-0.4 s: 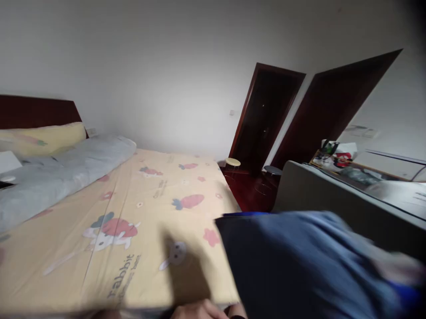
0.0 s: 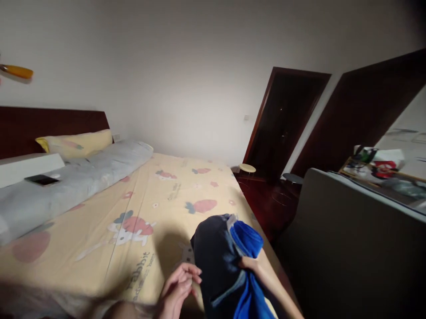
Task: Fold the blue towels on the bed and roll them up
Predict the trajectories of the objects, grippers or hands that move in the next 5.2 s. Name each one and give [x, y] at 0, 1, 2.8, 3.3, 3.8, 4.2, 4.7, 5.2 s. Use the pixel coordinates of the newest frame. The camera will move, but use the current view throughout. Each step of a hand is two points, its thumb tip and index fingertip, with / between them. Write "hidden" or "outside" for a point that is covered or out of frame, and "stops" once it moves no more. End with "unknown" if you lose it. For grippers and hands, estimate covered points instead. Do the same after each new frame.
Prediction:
stack of blue towels: [226, 261] hidden [101, 230] [94, 237] stops
royal blue towel: hidden hidden [95, 231] [99, 208] [182, 244] [191, 264] [208, 265] [216, 269]
right hand: [243, 260]/[236, 253] [193, 279]/[197, 254] unknown

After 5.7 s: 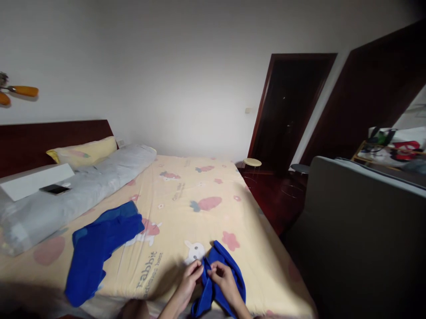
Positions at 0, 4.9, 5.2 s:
royal blue towel: [221, 274] [205, 259] [205, 257]
left hand: [205, 266]/[202, 272] [151, 283]/[151, 268] [163, 267]/[163, 253]
right hand: [207, 269]/[211, 272] [249, 283]/[248, 266] unknown

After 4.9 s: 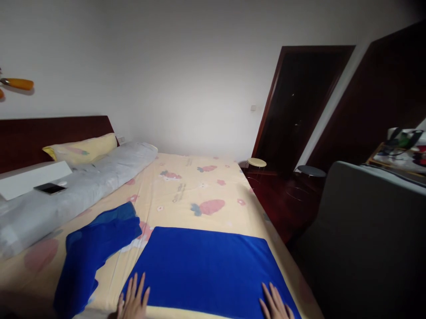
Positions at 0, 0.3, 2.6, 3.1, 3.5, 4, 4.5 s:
royal blue towel: [206, 270] [206, 267] [207, 269] [208, 261] [218, 259] [204, 238] [206, 243]
left hand: [146, 294]/[148, 277] [160, 278]/[160, 262] [208, 243]/[209, 236] [207, 234]/[208, 233] [206, 211]/[203, 215] [169, 203]/[171, 198] [166, 210]/[165, 207]

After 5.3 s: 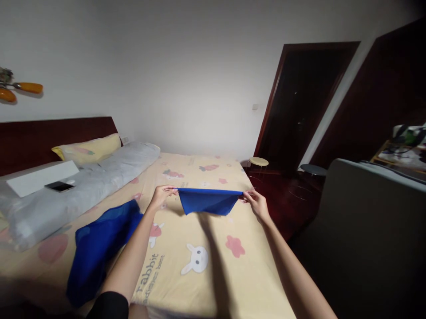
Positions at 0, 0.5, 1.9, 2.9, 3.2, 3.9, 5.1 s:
royal blue towel: [208, 200] [209, 253] [208, 261] [207, 252] [207, 245] [208, 242] hidden
left hand: [177, 190]/[176, 189] [179, 284]/[178, 285] [188, 295]/[189, 275] [186, 245]/[188, 238] [190, 223]/[191, 221] [185, 221]/[188, 220] unknown
right hand: [244, 192]/[244, 194] [243, 283]/[244, 289] [233, 308]/[235, 287] [224, 257]/[224, 246] [222, 233]/[224, 227] [231, 227]/[229, 224] unknown

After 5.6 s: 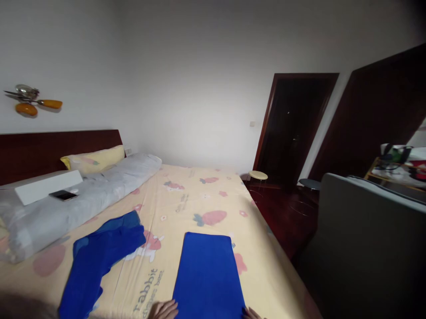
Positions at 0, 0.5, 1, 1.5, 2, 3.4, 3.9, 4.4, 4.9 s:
royal blue towel: hidden [208, 266] [209, 268] [208, 267] [208, 268] [208, 278] [208, 275] [208, 279] [208, 280]

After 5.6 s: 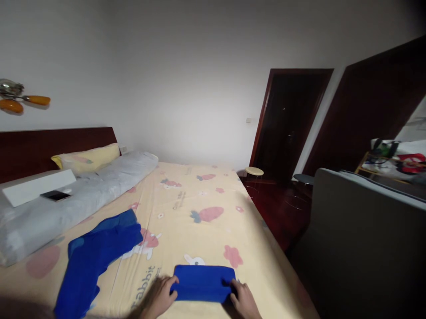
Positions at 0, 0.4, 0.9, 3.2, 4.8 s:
stack of blue towels: [95, 254] [95, 254] [95, 254] [95, 254] [100, 246]
royal blue towel: [204, 283] [204, 281] [204, 280] [244, 276] hidden
left hand: [171, 292]/[179, 284] [175, 284]/[181, 270] [183, 301]/[192, 277] unknown
right hand: [233, 293]/[228, 287] [227, 293]/[224, 275] [226, 299]/[221, 280] [257, 264]/[247, 249] unknown

